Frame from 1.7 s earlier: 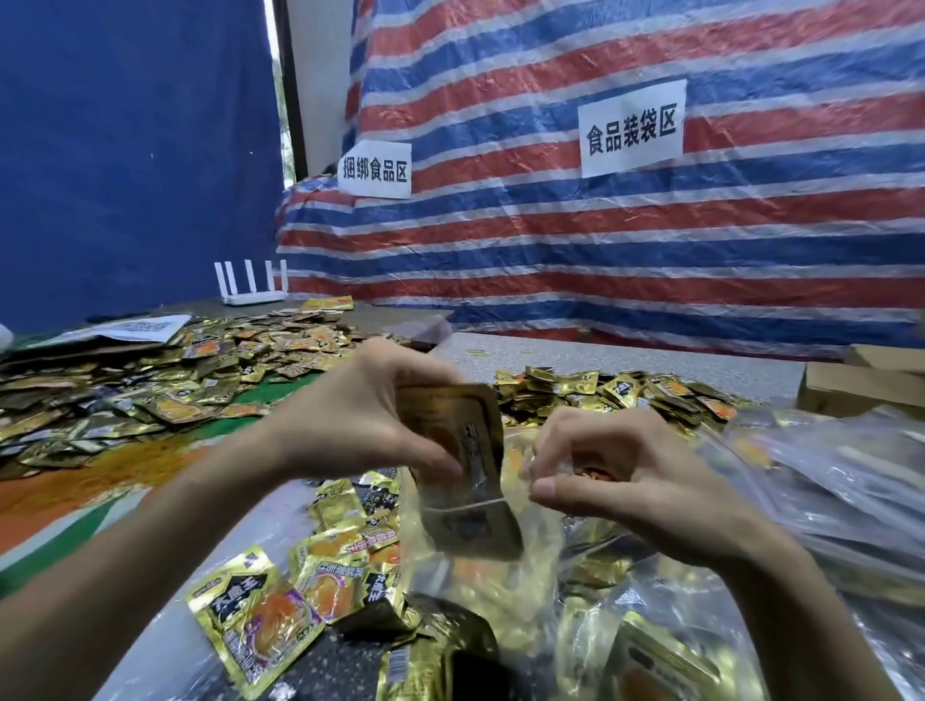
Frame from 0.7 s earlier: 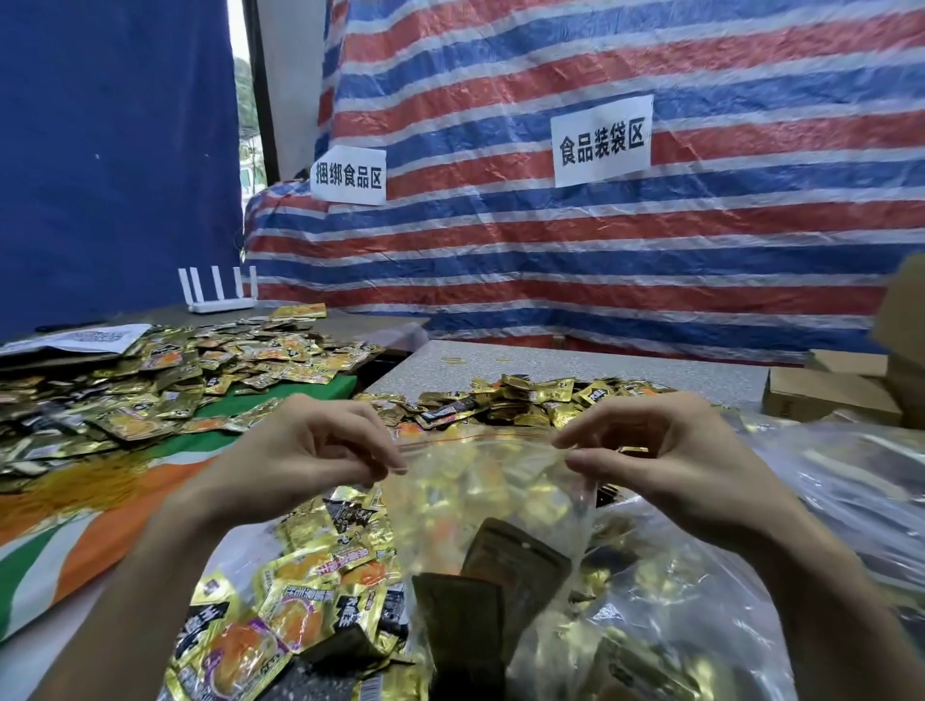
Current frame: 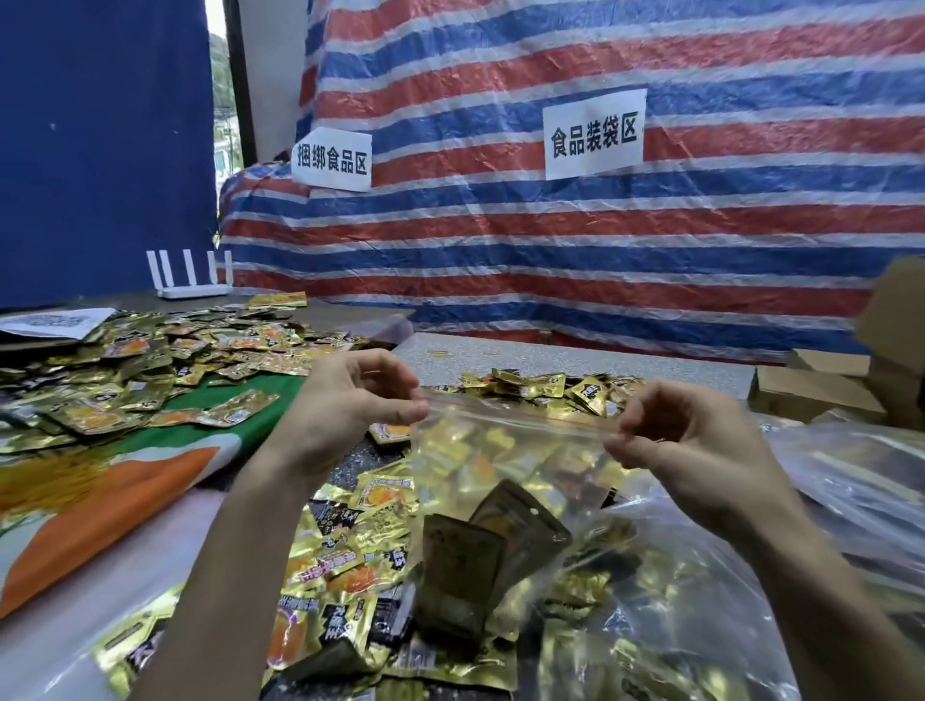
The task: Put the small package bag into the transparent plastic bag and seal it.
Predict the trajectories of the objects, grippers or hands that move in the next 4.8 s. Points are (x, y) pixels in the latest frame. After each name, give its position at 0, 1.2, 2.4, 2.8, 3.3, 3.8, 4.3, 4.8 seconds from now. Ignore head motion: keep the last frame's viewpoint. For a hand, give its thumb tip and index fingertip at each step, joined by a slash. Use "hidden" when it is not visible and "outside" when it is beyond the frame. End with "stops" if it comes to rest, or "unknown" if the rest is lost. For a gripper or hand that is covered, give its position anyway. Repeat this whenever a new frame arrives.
transparent zip bag: (499, 513) (472, 573) (453, 537) (451, 534) (477, 506) (581, 570) (546, 577) (546, 577)
gold snack packets: (517, 532) (525, 569) (485, 563) (479, 572) (456, 556) (505, 569) (550, 581) (550, 581)
left hand: (427, 423)/(417, 394) (502, 465)/(497, 454) (396, 420)/(393, 441) (364, 412)/(373, 432) (430, 371)/(438, 397) (618, 488)/(632, 471) (420, 519)/(424, 519) (170, 568)/(157, 597)
right hand: (608, 447)/(621, 435) (492, 469)/(492, 467) (548, 479)/(562, 490) (563, 478)/(574, 488) (560, 520)/(587, 533) (584, 437)/(595, 450) (523, 494)/(547, 514) (507, 508)/(517, 511)

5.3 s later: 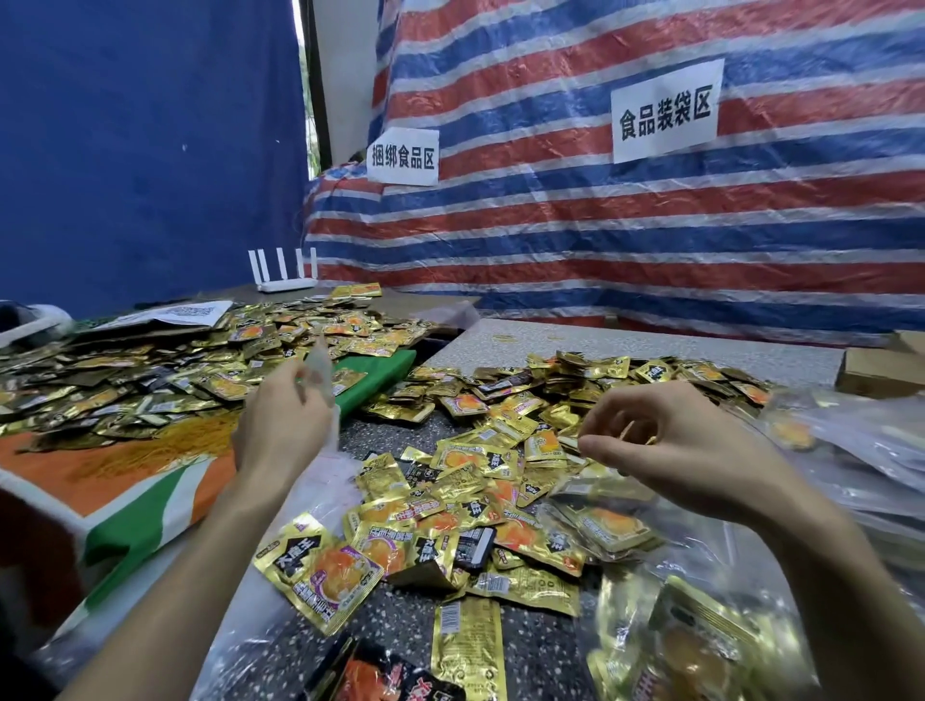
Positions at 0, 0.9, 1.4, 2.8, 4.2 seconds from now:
transparent zip bag: (318, 397) (579, 486) (573, 490) (682, 434) (672, 467)
left hand: (310, 381)/(320, 380) (560, 400)/(578, 386) (594, 430)/(587, 441) (516, 383)/(513, 410) (573, 410)/(569, 404)
right hand: (575, 441)/(579, 447) (615, 441)/(596, 460) (589, 405)/(587, 445) (728, 320)/(710, 347) (649, 420)/(663, 416)

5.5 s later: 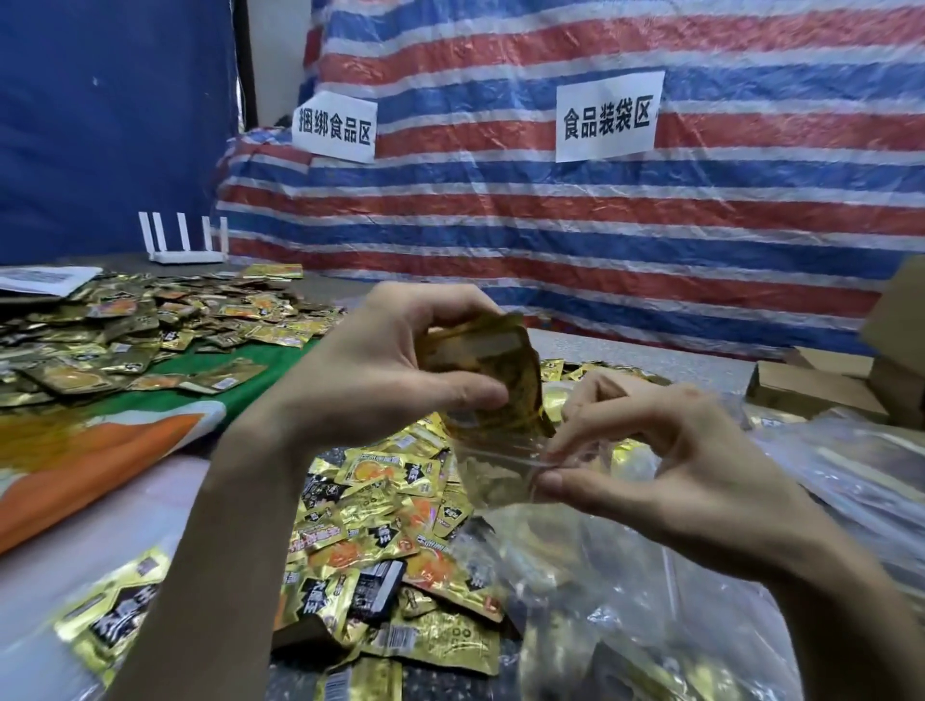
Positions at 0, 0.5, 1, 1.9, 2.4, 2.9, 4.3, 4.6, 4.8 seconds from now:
transparent zip bag: (528, 556) (501, 539) (511, 512) (508, 524) (532, 506) (532, 490) (500, 515) stops
gold snack packets: (488, 397) (475, 466) (497, 580) (503, 597) (506, 569) (514, 547) (488, 576) (490, 571) (485, 569)
gold snack packets: hidden hidden hidden hidden hidden hidden (447, 309) (469, 317) (459, 331)
left hand: (506, 397)/(515, 351) (524, 386)/(499, 415) (439, 327)/(441, 337) (426, 473)/(372, 439) (395, 424)/(371, 433) (381, 411)/(364, 415) (357, 225)/(365, 229) (412, 248)/(416, 252) (408, 252)/(411, 256)
right hand: (538, 487)/(537, 478) (539, 438)/(532, 423) (580, 412)/(574, 405) (561, 434)/(559, 430) (579, 420)/(574, 419) (579, 415)/(574, 417) (524, 440)/(541, 454) (535, 423)/(540, 436) (536, 430)/(540, 440)

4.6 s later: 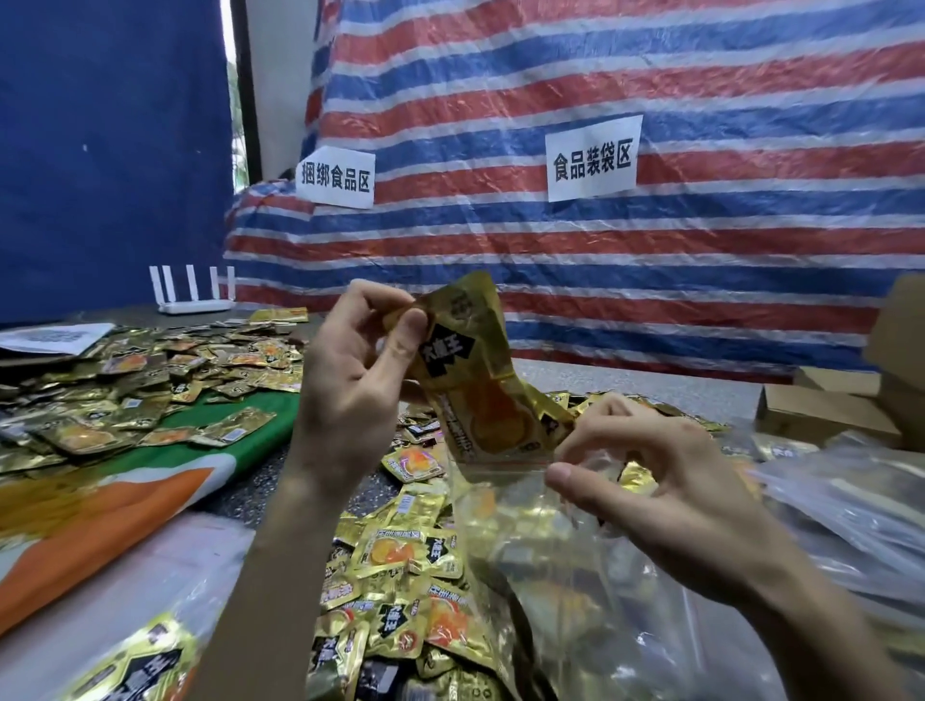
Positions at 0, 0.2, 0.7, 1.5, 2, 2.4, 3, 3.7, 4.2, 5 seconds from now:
transparent zip bag: (520, 571) (515, 574) (520, 575) (484, 550) (478, 570) (479, 564) (497, 520) (484, 580) stops
gold snack packets: (509, 633) (503, 632) (506, 633) (430, 622) (425, 644) (429, 638) (446, 567) (435, 630) (427, 633) (432, 638)
gold snack packets: (474, 373) (466, 387) (524, 459) (492, 558) (492, 576) (499, 583) (516, 525) (532, 597) (526, 606) (532, 629)
left hand: (418, 311)/(421, 314) (414, 315)/(417, 319) (514, 400)/(518, 389) (398, 442)/(406, 436) (385, 462)/(402, 451) (403, 444)/(409, 441) (438, 398)/(436, 403) (509, 468)/(504, 474) (514, 478)/(495, 483) (479, 462)/(474, 480)
right hand: (544, 476)/(550, 489) (546, 484)/(551, 493) (569, 490)/(556, 492) (597, 473)/(587, 473) (576, 485)/(552, 484) (588, 492)/(563, 482) (625, 463)/(646, 433) (494, 477)/(490, 478) (492, 481)/(498, 492) (497, 490)/(505, 506)

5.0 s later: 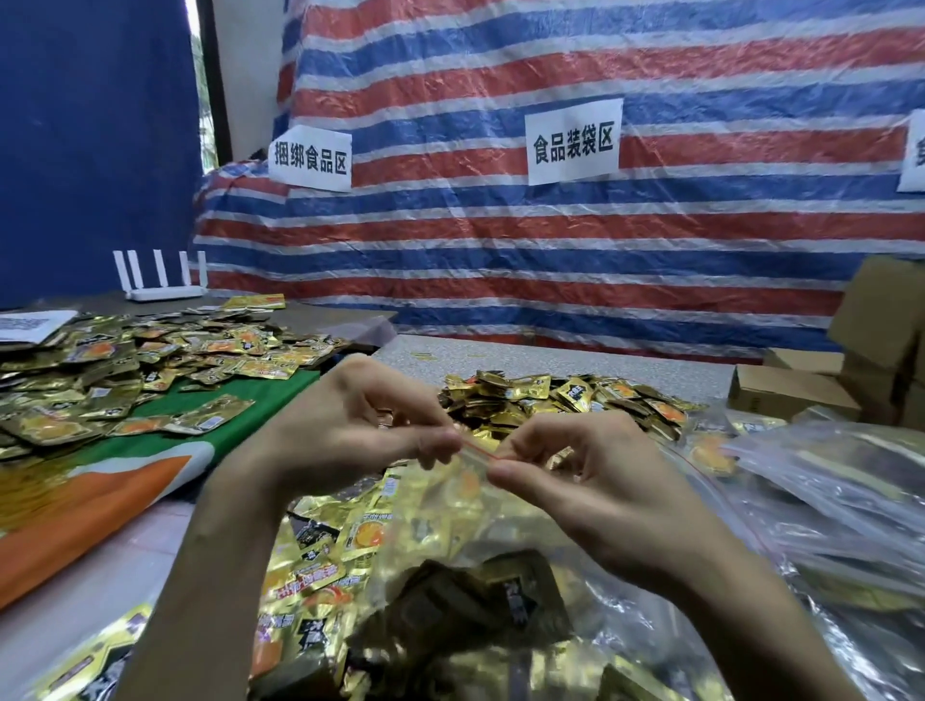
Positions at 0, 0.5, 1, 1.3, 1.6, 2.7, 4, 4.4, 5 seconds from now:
transparent zip bag: (465, 556) (444, 533) (442, 528) (438, 528) (447, 520) (510, 661) stops
gold snack packets: (419, 610) (395, 606) (398, 584) (386, 582) (389, 565) (516, 667) stops
gold snack packets: (517, 598) (494, 591) (483, 566) (468, 569) (460, 582) hidden hidden hidden hidden
transparent zip bag: hidden hidden hidden hidden hidden hidden (489, 548) (505, 527) (551, 493)
left hand: (464, 438)/(459, 457) (400, 411)/(395, 421) (365, 393)/(363, 401) (359, 386)/(364, 394) (382, 381)/(380, 385) (456, 505)/(446, 511) (480, 499)/(515, 503) (481, 418)/(481, 409) (569, 491)/(542, 479)
right hand: (482, 466)/(490, 481) (499, 470)/(513, 492) (526, 481)/(546, 500) (536, 490)/(551, 502) (520, 525)/(560, 551) (534, 543)/(559, 515) (543, 528)/(517, 463) (566, 497)/(575, 513) (557, 462)/(549, 470)

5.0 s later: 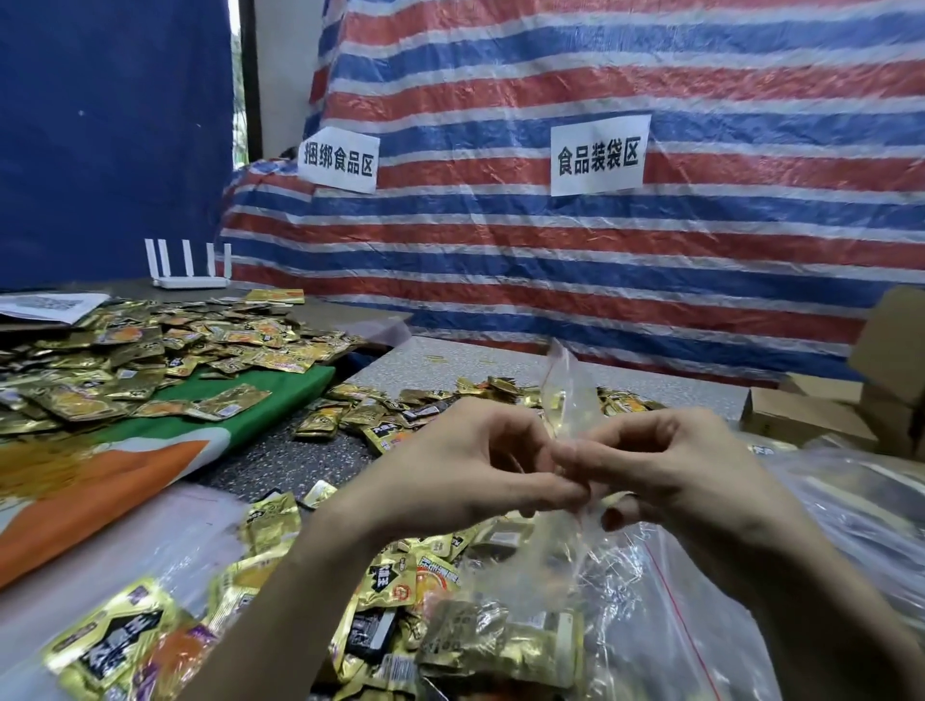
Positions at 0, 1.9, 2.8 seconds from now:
transparent zip bag: (556, 499) (591, 523) (501, 550)
left hand: (574, 498)/(548, 485) (573, 474)/(586, 478) (495, 329)/(493, 298)
right hand: (564, 468)/(556, 476) (638, 454)/(648, 478) (544, 501)/(543, 521)

